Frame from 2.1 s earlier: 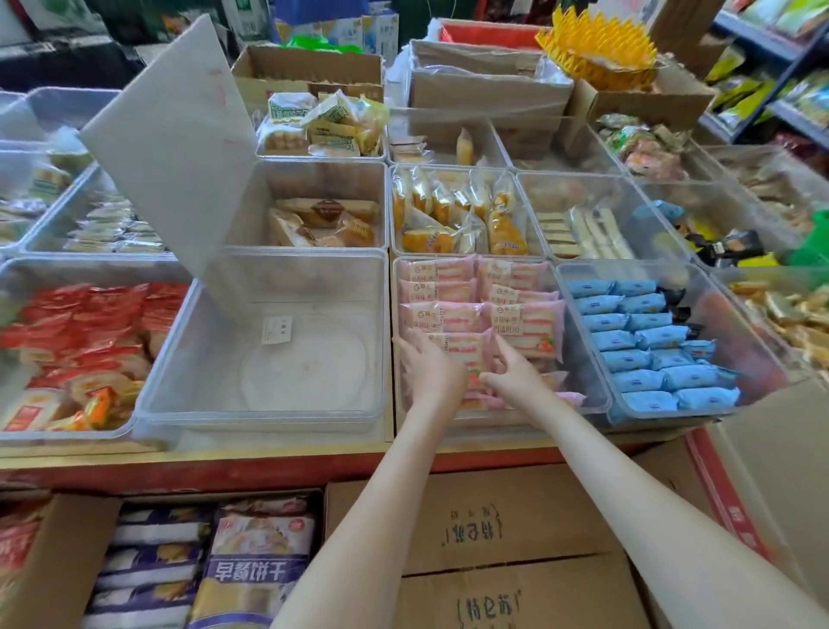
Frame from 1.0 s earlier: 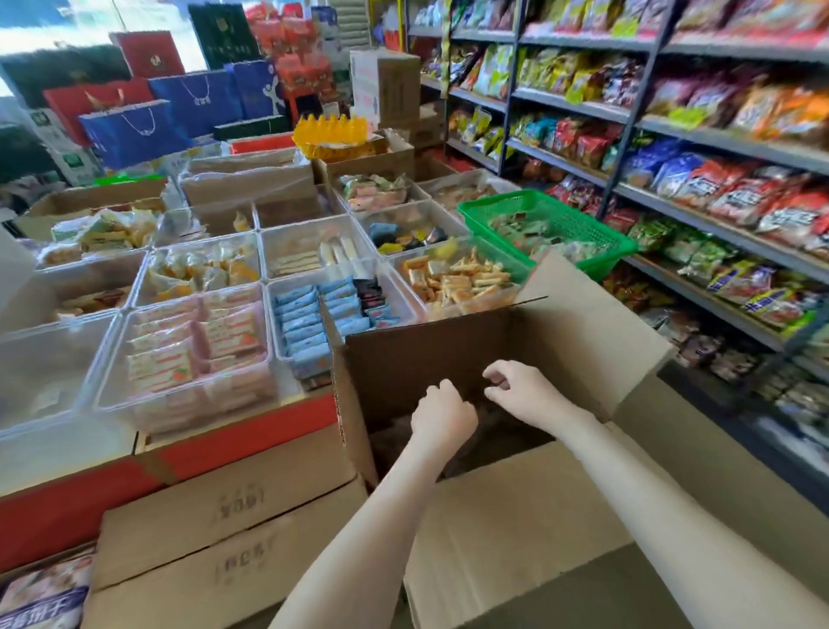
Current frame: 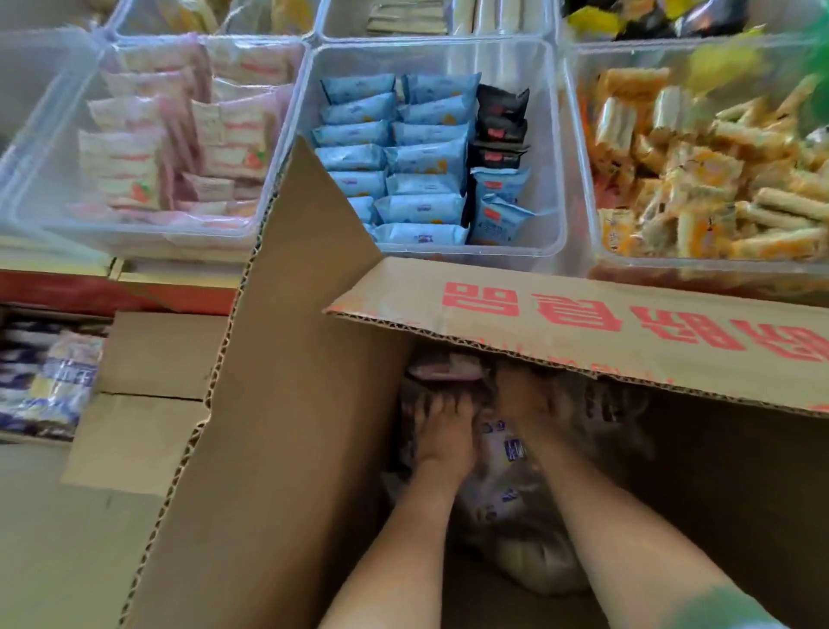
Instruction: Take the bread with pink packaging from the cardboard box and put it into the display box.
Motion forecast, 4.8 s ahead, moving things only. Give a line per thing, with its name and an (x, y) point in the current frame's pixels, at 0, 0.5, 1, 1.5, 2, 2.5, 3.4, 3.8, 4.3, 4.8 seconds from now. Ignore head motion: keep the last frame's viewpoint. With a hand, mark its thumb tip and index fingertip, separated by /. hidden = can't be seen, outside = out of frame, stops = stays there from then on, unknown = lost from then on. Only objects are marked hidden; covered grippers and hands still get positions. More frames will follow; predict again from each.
pink packaged bread: (448, 370) (479, 390) (509, 597) hidden outside outside (198, 135) (211, 157) stops
left hand: (469, 416)/(464, 387) (485, 394)/(485, 396) (554, 557)/(567, 521) unknown
right hand: (493, 374)/(497, 374) (516, 412)/(503, 383) outside unknown

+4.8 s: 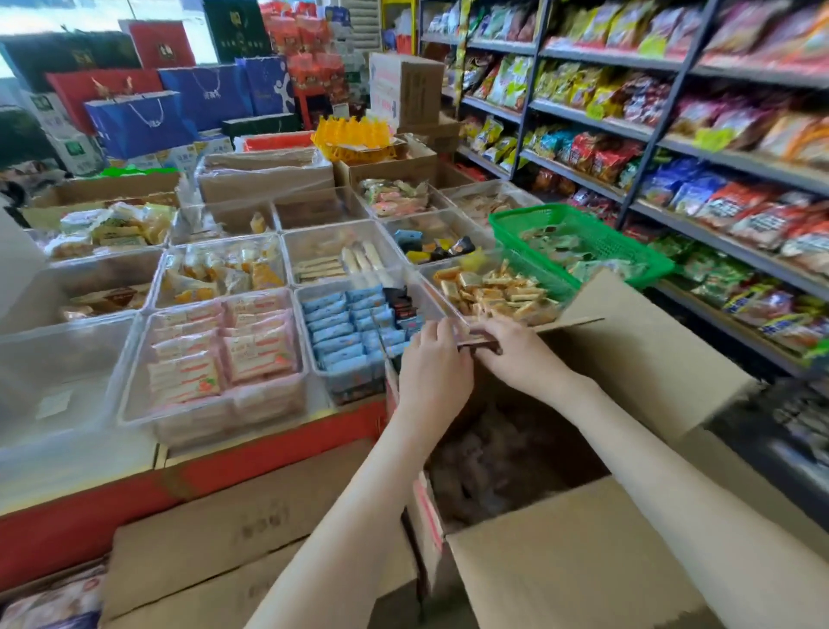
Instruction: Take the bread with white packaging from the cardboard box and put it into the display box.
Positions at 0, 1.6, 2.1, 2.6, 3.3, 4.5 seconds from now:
white packaged bread: hidden (501, 424) (503, 421) (40, 460) outside (32, 372)
left hand: (464, 347)/(450, 322) (514, 410)/(501, 441) unknown
right hand: (473, 349)/(466, 329) (516, 424)/(528, 421) (538, 398)/(544, 378) (21, 473)/(76, 429) outside (31, 390)/(59, 359)

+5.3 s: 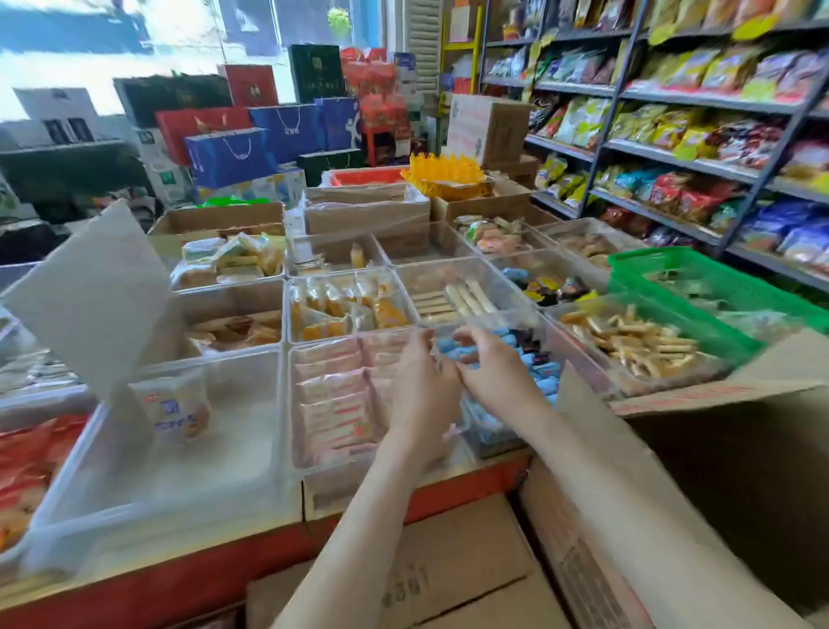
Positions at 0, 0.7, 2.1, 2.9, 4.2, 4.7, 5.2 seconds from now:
white packaged bread: hidden hidden outside outside (168, 426) (167, 432) (166, 435)
left hand: (441, 357)/(434, 331) (773, 501)/(717, 477) outside/(805, 449) outside/(475, 583) (164, 452)/(155, 433) (156, 447)/(141, 434) (199, 466)/(193, 435)
right hand: (449, 358)/(450, 337) (787, 508)/(770, 485) outside outside/(476, 553) (162, 453)/(173, 429) (160, 466)/(194, 415) (222, 463)/(230, 437)

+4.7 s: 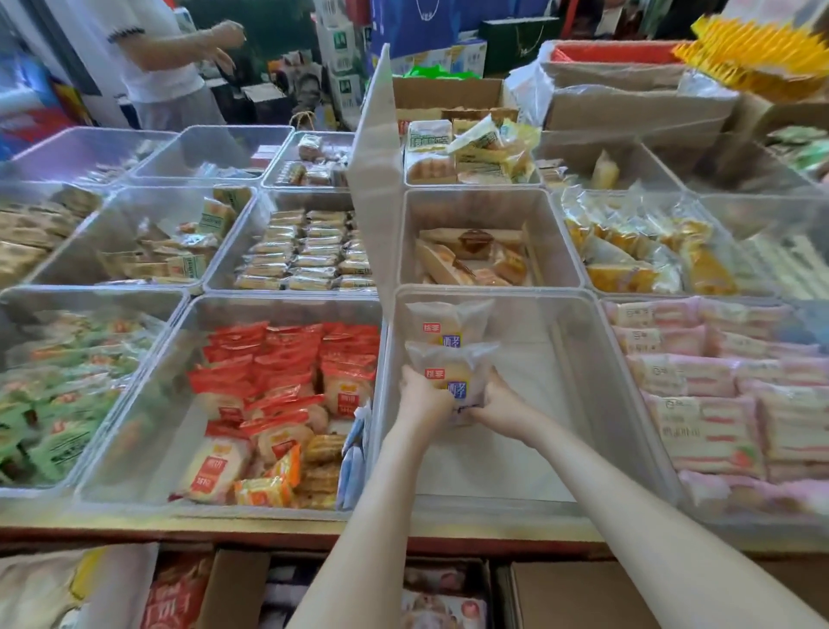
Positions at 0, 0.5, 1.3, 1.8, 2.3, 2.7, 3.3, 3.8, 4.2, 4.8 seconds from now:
left hand: (448, 396)/(417, 368) (602, 486)/(568, 426) unknown
right hand: (451, 419)/(471, 358) (620, 483)/(609, 438) unknown

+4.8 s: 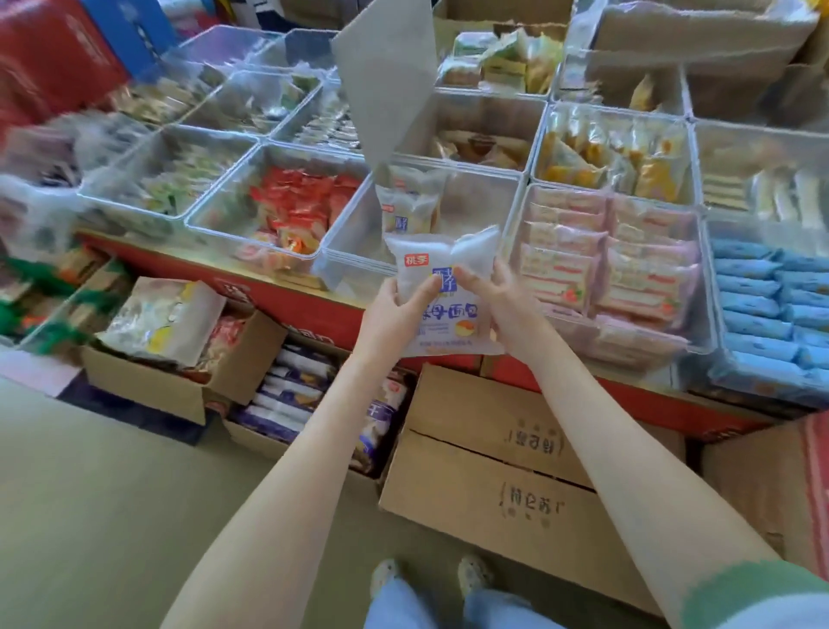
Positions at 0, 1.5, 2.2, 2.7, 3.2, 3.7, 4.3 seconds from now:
white packaged bread: (444, 293) (392, 227) stops
left hand: (441, 275)/(428, 284) (537, 278)/(535, 252) outside outside outside outside outside
right hand: (447, 266)/(462, 260) (551, 278)/(565, 257) outside outside outside outside outside

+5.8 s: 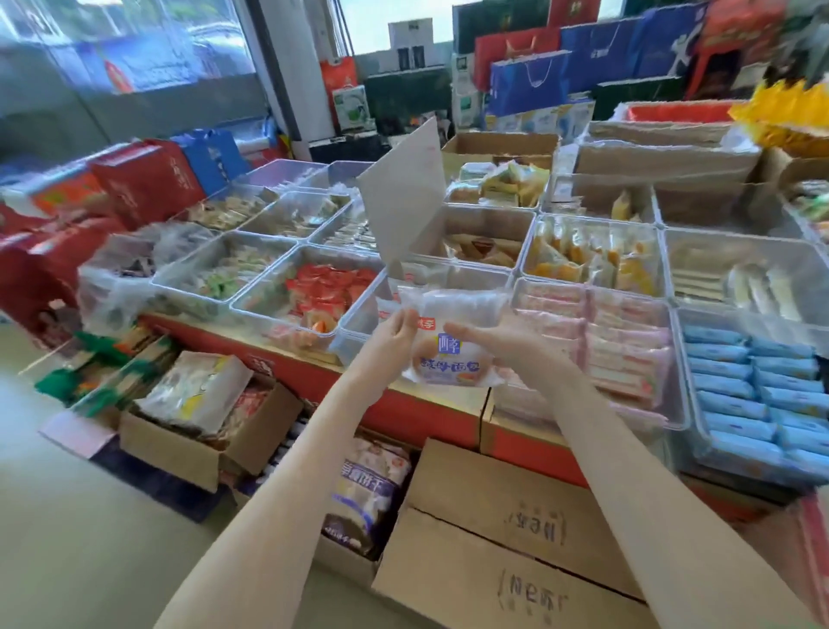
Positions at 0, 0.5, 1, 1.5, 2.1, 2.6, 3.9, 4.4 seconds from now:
white packaged bread: (452, 337) (367, 287) (366, 299) (373, 307) (370, 313) hidden hidden hidden
left hand: (412, 306)/(419, 308) (365, 259)/(371, 284) unknown
right hand: (437, 318)/(468, 301) (370, 293)/(389, 292) (382, 323)/(384, 312) (380, 329)/(397, 321) (553, 367)/(571, 346) outside outside outside

